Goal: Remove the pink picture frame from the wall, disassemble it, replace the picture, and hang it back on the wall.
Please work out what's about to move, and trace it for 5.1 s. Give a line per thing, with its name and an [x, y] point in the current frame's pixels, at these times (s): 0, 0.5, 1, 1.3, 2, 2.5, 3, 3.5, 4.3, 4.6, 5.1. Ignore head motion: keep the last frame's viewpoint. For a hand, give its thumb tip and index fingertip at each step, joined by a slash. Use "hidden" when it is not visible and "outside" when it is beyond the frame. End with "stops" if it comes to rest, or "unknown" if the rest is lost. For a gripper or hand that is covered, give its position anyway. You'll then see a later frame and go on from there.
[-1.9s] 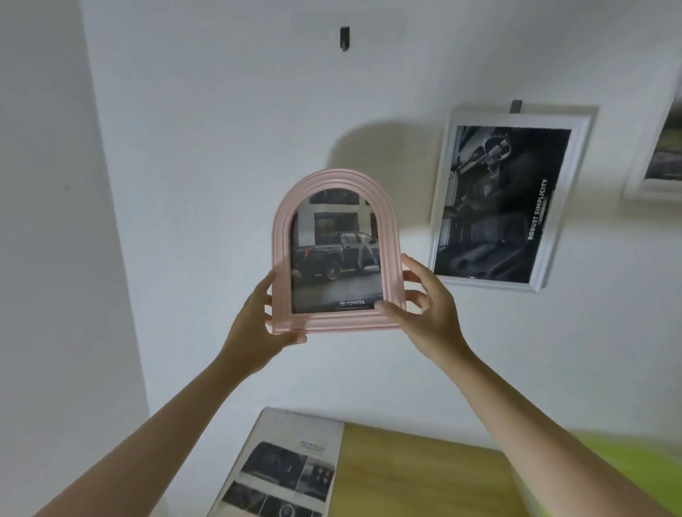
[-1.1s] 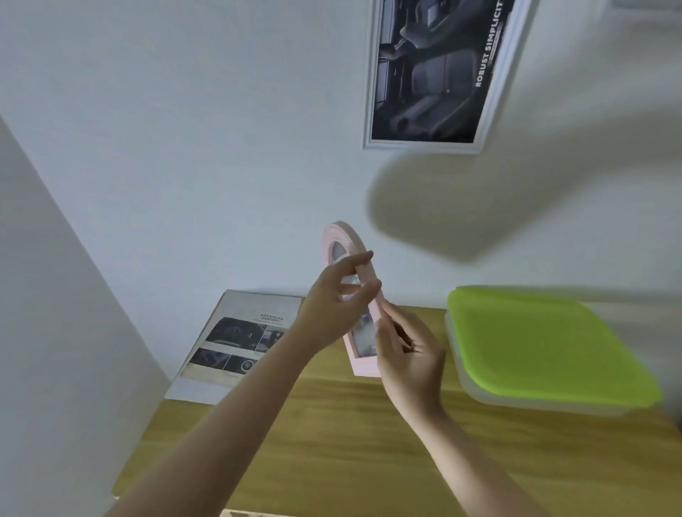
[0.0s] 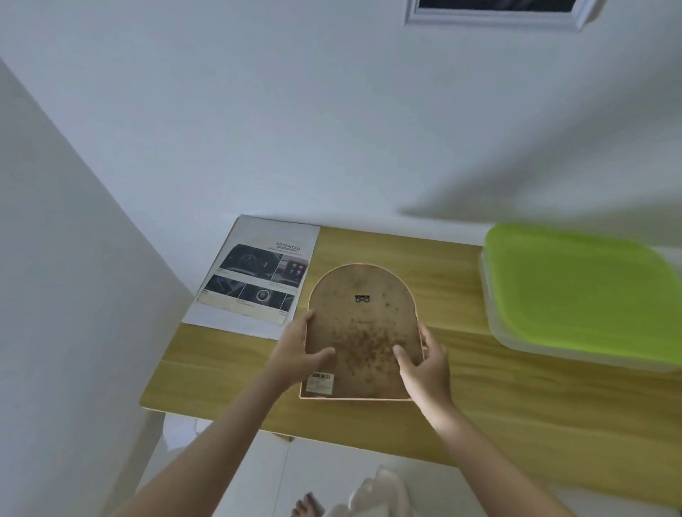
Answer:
pink arched picture frame: [360, 335] [356, 342] [356, 346] [357, 348] [353, 349] [354, 347] [353, 343] [338, 319] stops
brown arched backing board: [361, 334] [353, 341] [353, 343] [355, 344] [354, 338] [354, 334] [355, 332] [347, 308] [432, 282] stops
left hand: [336, 352]/[314, 313] [328, 411]/[304, 328] [332, 407]/[302, 331] [337, 406]/[304, 333] [339, 403]/[302, 332] [339, 400]/[306, 332] [338, 400]/[304, 333] [331, 376]/[299, 304] [411, 325]/[387, 277] [402, 330]/[388, 285] [389, 327]/[384, 287]
right hand: [396, 347]/[416, 320] [384, 359]/[410, 336] [376, 326]/[392, 306] [353, 295]/[360, 280] [347, 293]/[355, 274] [353, 287]/[356, 268] [391, 358]/[406, 334] [375, 346]/[398, 314] [452, 319]/[467, 306] [431, 327]/[456, 306] [428, 329]/[450, 311]

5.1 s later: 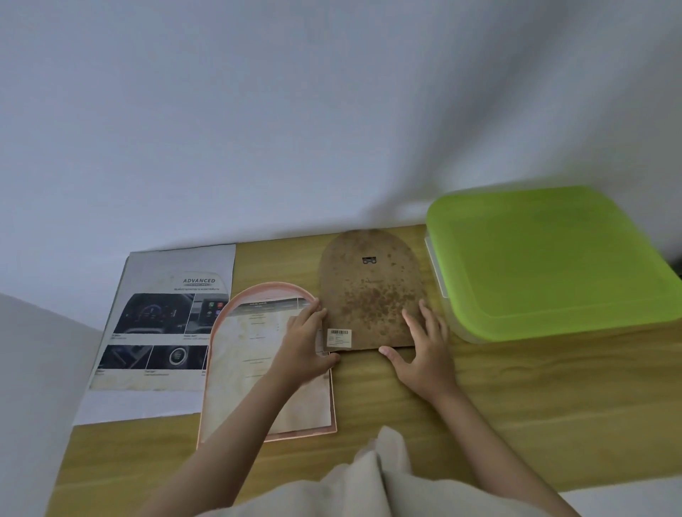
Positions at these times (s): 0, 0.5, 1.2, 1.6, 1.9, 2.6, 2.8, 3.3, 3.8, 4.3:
dark pickup truck picture with stained white back: [266, 366] [266, 366] [266, 366] [271, 368] [268, 369] [248, 376] [287, 398] [511, 477] [582, 444] [591, 437]
left hand: [338, 354]/[323, 305] [339, 354]/[325, 306] [253, 410]/[228, 361] [246, 439]/[222, 372] [247, 439]/[223, 372] [218, 406]/[205, 360] [242, 418]/[236, 374] [437, 478]/[427, 429] [511, 467]/[474, 401] [508, 455]/[473, 392]
right hand: [382, 346]/[403, 313] [395, 344]/[414, 316] [297, 339]/[306, 306] [287, 343]/[291, 291] [287, 342]/[295, 292] [307, 305]/[300, 282] [349, 321]/[355, 303] [526, 397]/[525, 382] [547, 378]/[555, 350] [546, 373]/[556, 347]

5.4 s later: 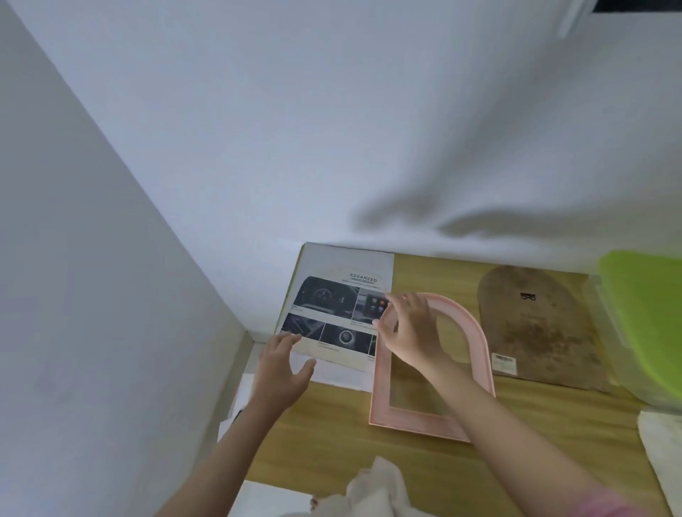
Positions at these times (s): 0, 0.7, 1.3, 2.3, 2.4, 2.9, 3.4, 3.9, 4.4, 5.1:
brown arched backing board: [538, 326] [538, 326] [538, 326] [538, 326] [538, 326] [538, 326] [538, 326] [538, 326] [536, 324] [557, 330]
arched brochure picture with silver truck and dashboard photos: [336, 317] [332, 316] [320, 288] [432, 361] [430, 365] [424, 370] [433, 368] [425, 370] stops
left hand: [313, 358]/[300, 334] [300, 344]/[282, 317] [282, 317]/[272, 295] [382, 392]/[378, 371] [382, 399]/[377, 377] [377, 410]/[371, 388] [418, 392]/[411, 374] [522, 377]/[501, 334] [515, 379]/[487, 330] [534, 382]/[504, 325]
right hand: [376, 322]/[387, 297] [351, 302]/[369, 273] [351, 258]/[352, 236] [462, 323]/[466, 297] [461, 326]/[463, 301] [452, 334]/[454, 308] [488, 340]/[491, 317] [561, 392]/[587, 368] [553, 390]/[584, 369] [578, 392]/[615, 370]

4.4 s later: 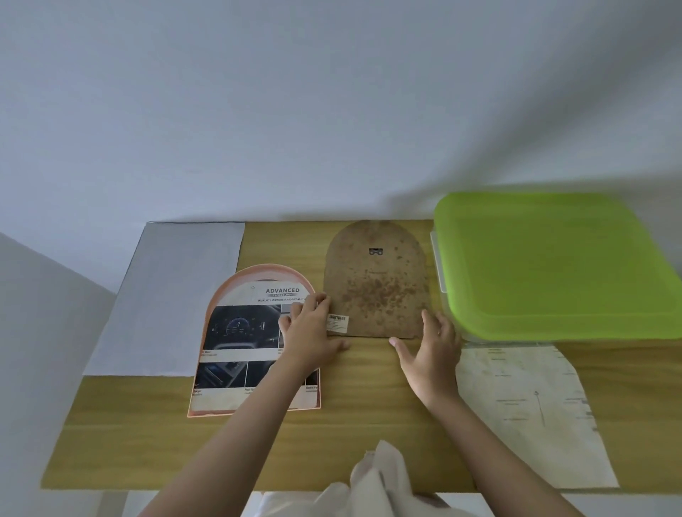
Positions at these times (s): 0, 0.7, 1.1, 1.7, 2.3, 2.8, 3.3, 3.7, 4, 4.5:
pink arched picture frame: [259, 340] [259, 340] [259, 340] [259, 340] [259, 340] [259, 340] [259, 340] [271, 345] stops
brown arched backing board: [377, 280] [394, 284] [393, 277] [274, 334] [266, 343] [270, 343] [271, 342] [272, 342] stops
left hand: [351, 339]/[329, 293] [366, 339]/[345, 286] [356, 310]/[337, 268] [230, 385]/[215, 343] [222, 394]/[208, 353] [222, 392]/[211, 352] [220, 390]/[212, 350] [221, 390]/[213, 339] [218, 389]/[214, 334] [218, 383]/[216, 337]
right hand: [391, 343]/[424, 317] [409, 342]/[447, 315] [406, 341]/[449, 307] [297, 394]/[339, 333] [288, 408]/[334, 345] [289, 409]/[335, 350] [292, 407]/[330, 353] [301, 385]/[324, 324] [302, 329]/[319, 292] [303, 331]/[319, 295]

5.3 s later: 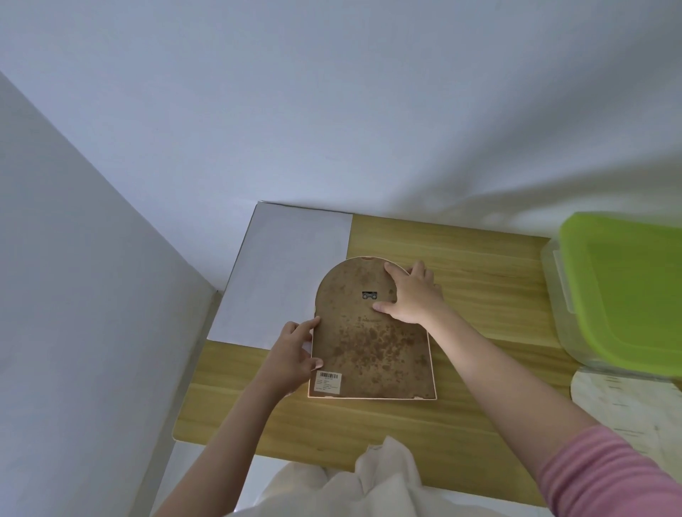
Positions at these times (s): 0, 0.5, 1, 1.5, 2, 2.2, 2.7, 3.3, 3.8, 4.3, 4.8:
pink arched picture frame: [372, 330] [371, 331] [370, 329] [384, 329] [424, 261] [436, 234] [455, 185] [399, 159] outside hidden hidden
brown arched backing board: [372, 329] [371, 330] [370, 328] [386, 327] [428, 261] [445, 234] hidden hidden hidden hidden hidden
arched brochure picture with silver truck and dashboard photos: hidden hidden hidden hidden hidden hidden [472, 170] [407, 154] outside hidden hidden
left hand: [319, 358]/[318, 315] [319, 358]/[318, 315] [319, 358]/[316, 314] [329, 356]/[331, 328] [363, 308]/[367, 261] [380, 294]/[387, 244] [464, 298]/[468, 257] [318, 202]/[289, 154] outside unknown
right hand: [371, 303]/[388, 261] [371, 304]/[361, 260] [396, 329]/[413, 297] [413, 352]/[436, 315] [460, 300]/[493, 253] [459, 273]/[494, 224] [454, 222]/[529, 131] [517, 159]/[577, 76] unknown

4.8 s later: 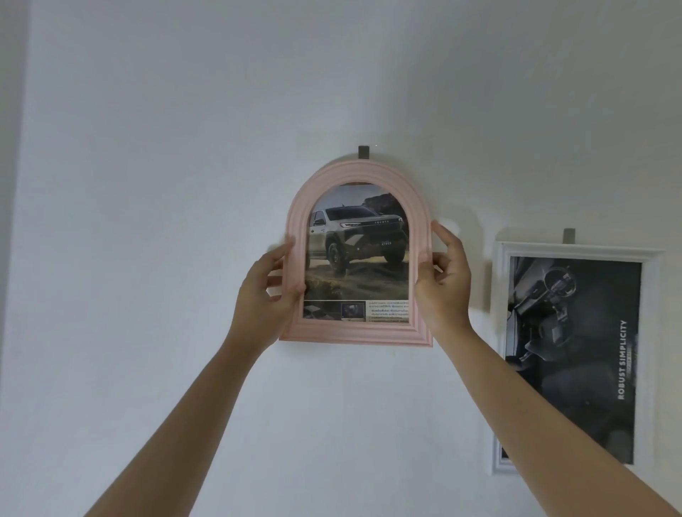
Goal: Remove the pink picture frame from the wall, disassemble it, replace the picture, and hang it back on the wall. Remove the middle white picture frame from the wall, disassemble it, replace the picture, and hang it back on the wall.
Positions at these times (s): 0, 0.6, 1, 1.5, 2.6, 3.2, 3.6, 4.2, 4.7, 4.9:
white rectangular frame with car interior picture: [573, 359] [573, 359] [573, 359] [573, 359] [542, 347] [558, 434] outside outside outside outside
left hand: [300, 283]/[294, 242] [299, 281]/[290, 239] [298, 285]/[292, 241] [376, 318]/[362, 273] [505, 372]/[510, 319] [502, 478]/[509, 409] outside outside outside outside
right hand: [423, 253]/[433, 222] [416, 263]/[432, 232] [410, 276]/[427, 238] [448, 318]/[471, 272] [632, 377]/[665, 329] outside outside outside outside outside

